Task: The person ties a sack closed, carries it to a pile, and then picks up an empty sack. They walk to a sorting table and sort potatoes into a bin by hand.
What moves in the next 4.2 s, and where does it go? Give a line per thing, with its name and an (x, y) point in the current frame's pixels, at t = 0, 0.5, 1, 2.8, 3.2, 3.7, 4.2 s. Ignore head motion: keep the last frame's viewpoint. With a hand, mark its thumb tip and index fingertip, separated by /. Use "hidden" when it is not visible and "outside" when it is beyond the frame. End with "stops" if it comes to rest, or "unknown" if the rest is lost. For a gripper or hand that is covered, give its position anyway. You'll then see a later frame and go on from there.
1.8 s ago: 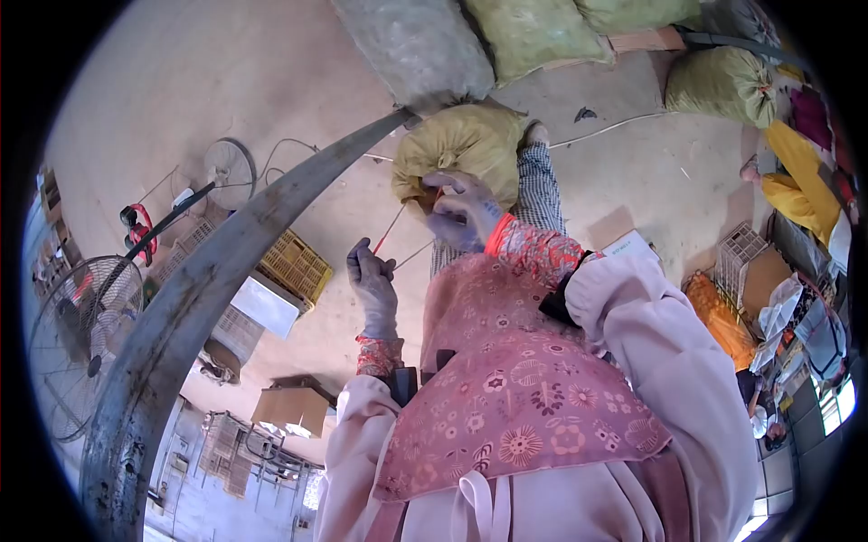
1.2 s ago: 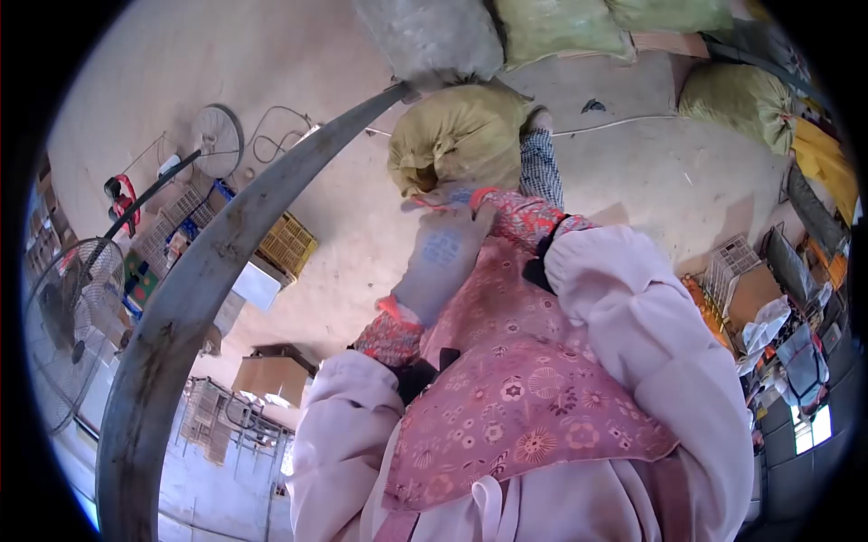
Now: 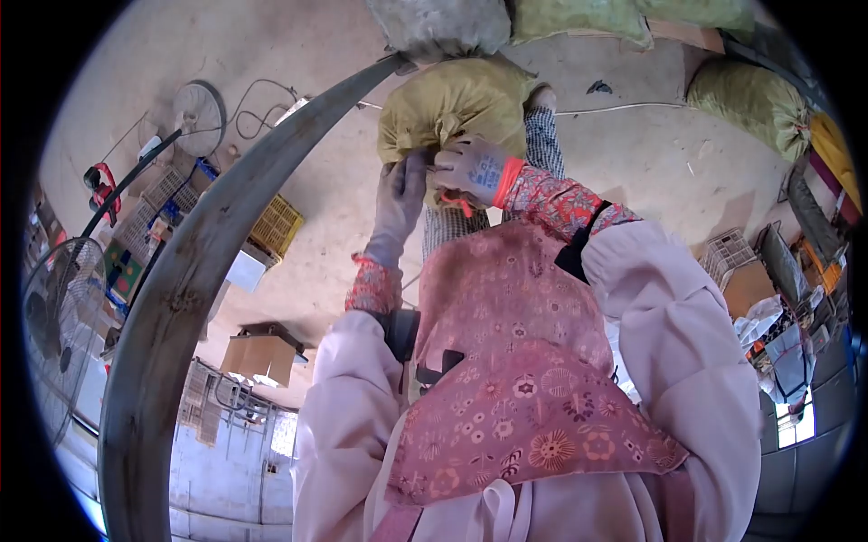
red tying string: (457, 202) (462, 205) (466, 157) hidden (384, 164) (383, 188) (453, 155)
left hand: (420, 158)/(424, 157) (416, 151)/(434, 155) (371, 149)/(382, 155) (451, 192)/(443, 188) (410, 162)/(433, 171) (367, 171)/(386, 168) (424, 212)/(439, 203)
right hand: (451, 185)/(439, 176) (444, 193)/(433, 187) (505, 154)/(517, 153) (435, 173)/(439, 188) (432, 177)/(418, 161) (423, 185)/(431, 172) (441, 177)/(439, 172)

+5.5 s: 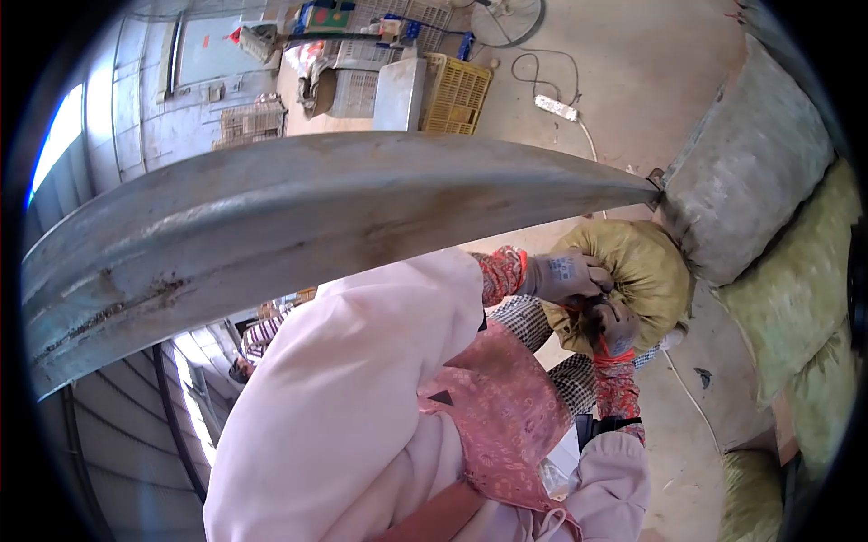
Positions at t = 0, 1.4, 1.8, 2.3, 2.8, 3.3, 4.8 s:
full olive-green woven sack: (624, 282) (630, 264) stops
left hand: (583, 299)/(593, 289) (464, 291)/(464, 282) (435, 390)/(438, 390) (400, 355)/(407, 355) (355, 294)/(363, 294) (372, 288)/(379, 292) (277, 192)/(281, 196)
right hand: (586, 311)/(595, 307) (627, 347)/(630, 334) (626, 323)/(622, 318) (540, 313)/(543, 313) (459, 209)/(468, 213) (343, 141)/(349, 142) (315, 32)/(319, 30)

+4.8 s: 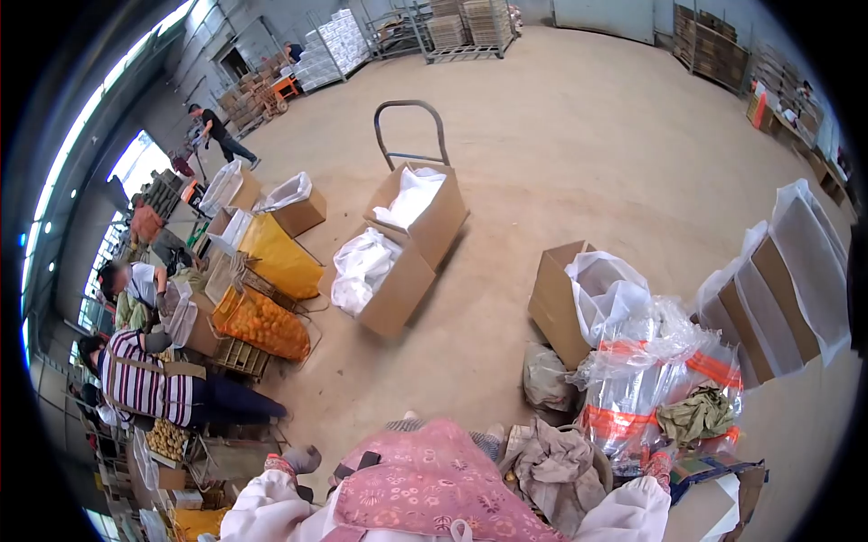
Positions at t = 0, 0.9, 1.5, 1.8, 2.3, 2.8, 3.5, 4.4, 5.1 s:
empty green woven sack: (696, 415) (700, 411) (609, 297) (258, 373) (234, 473) (222, 487) (179, 514) (211, 541) outside
left hand: (318, 454)/(316, 454) (334, 410)/(333, 414) (341, 406)/(341, 400) (270, 422)/(280, 397) (234, 498)/(227, 487) (249, 512)/(248, 515) (187, 534)/outside outside outside
right hand: (677, 458)/(678, 456) (673, 422)/(688, 411) (600, 346)/(600, 333) (307, 434)/(301, 430) (231, 425)/(235, 447) (200, 449)/(207, 465) (168, 512)/(175, 520) (191, 534)/(188, 537) (228, 536)/outside

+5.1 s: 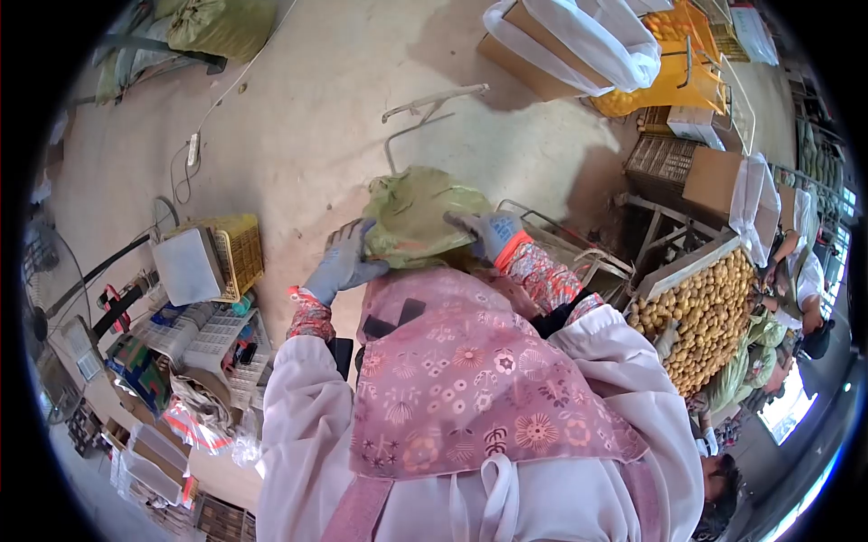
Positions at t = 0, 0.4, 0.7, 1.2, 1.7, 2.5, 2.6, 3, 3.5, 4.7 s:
empty green woven sack: (420, 220) (453, 187) (467, 145) (442, 112) (436, 118) (441, 127) (442, 128) (444, 168) (458, 179) (455, 178)
metal sack-holder frame: (420, 138) (420, 138) (420, 138) (420, 138) (420, 138) (420, 138) (420, 138) (420, 138) (420, 138) (443, 177)
left hand: (385, 262)/(374, 220) (407, 212)/(406, 189) (412, 166)/(414, 149) (389, 124)/(385, 132) (386, 129)/(384, 144) (398, 138)/(391, 156) (400, 144)/(393, 159) (385, 209)/(375, 209) (428, 237)/(433, 237) (363, 188)/(358, 183)
right hand: (469, 241)/(452, 217) (515, 190)/(502, 163) (525, 136)/(520, 126) (481, 100)/(479, 99) (477, 104)/(473, 104) (477, 111)/(478, 114) (478, 113)/(478, 115) (500, 169)/(508, 160) (503, 214)/(509, 226) (476, 231)/(464, 238)

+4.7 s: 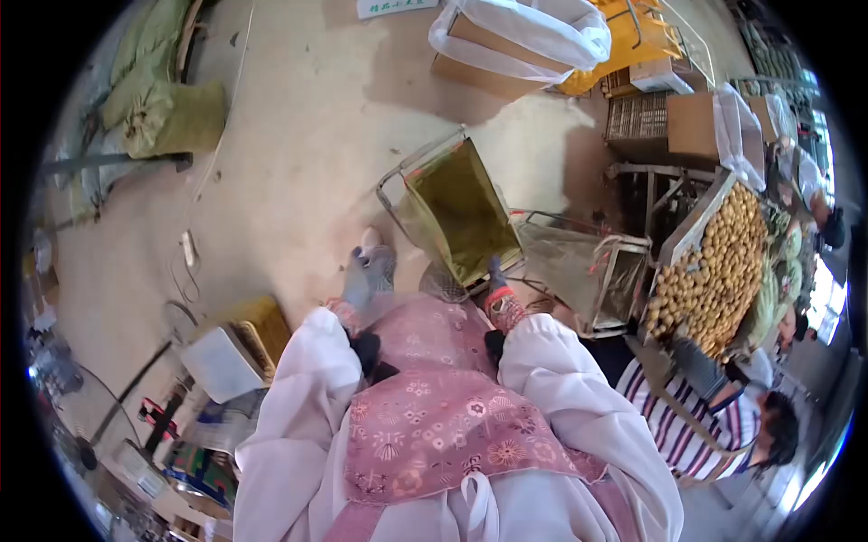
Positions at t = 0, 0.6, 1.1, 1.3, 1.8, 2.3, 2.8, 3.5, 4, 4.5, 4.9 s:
empty green woven sack: (458, 210) (485, 279) (506, 388) (507, 408) (503, 392) stops
metal sack-holder frame: (448, 213) (485, 287) (498, 374) (500, 389) (516, 388) stops
left hand: (379, 252)/(371, 247) (276, 325)/(277, 330) (308, 283)/(305, 288) (315, 259)/(311, 266) (409, 107)/(401, 113) (555, 86)/(548, 86) (608, 73)/(601, 71) (717, 225)/(719, 229) (701, 221)/(708, 227) (727, 262)/(713, 264) (739, 270)/(723, 271)
right hand: (494, 254)/(484, 263) (507, 316)/(505, 311) (496, 420)/(493, 415) (490, 392)/(485, 387) (522, 343)/(516, 338) (672, 269)/(673, 274) (684, 246)/(690, 252) (690, 236)/(694, 245) (674, 293)/(669, 295) (676, 311)/(671, 302) (699, 321)/(698, 308)

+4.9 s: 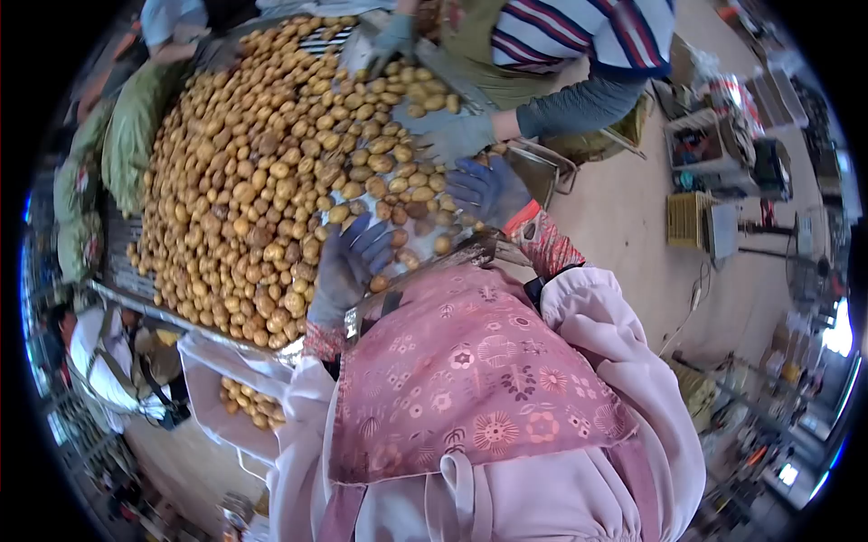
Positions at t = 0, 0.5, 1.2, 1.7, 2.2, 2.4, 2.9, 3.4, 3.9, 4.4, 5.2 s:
left hand: (339, 224)/(370, 215) (387, 272)/(375, 242) (360, 268)/(352, 246) (386, 250)/(375, 242) (394, 238)/(381, 219) (356, 256)/(359, 249) (290, 221)/(276, 207) (287, 194)/(271, 185) (257, 158)/(254, 147) (264, 166)/(256, 161) (237, 252)/(247, 226)
right hand: (489, 157)/(455, 166) (446, 223)/(438, 216) (480, 214)/(474, 207) (470, 225)/(462, 217) (448, 235)/(437, 225) (469, 212)/(467, 197) (446, 225)/(434, 214) (450, 247)/(443, 217) (446, 246)/(438, 216) (445, 244)/(439, 215) (448, 214)/(443, 209)

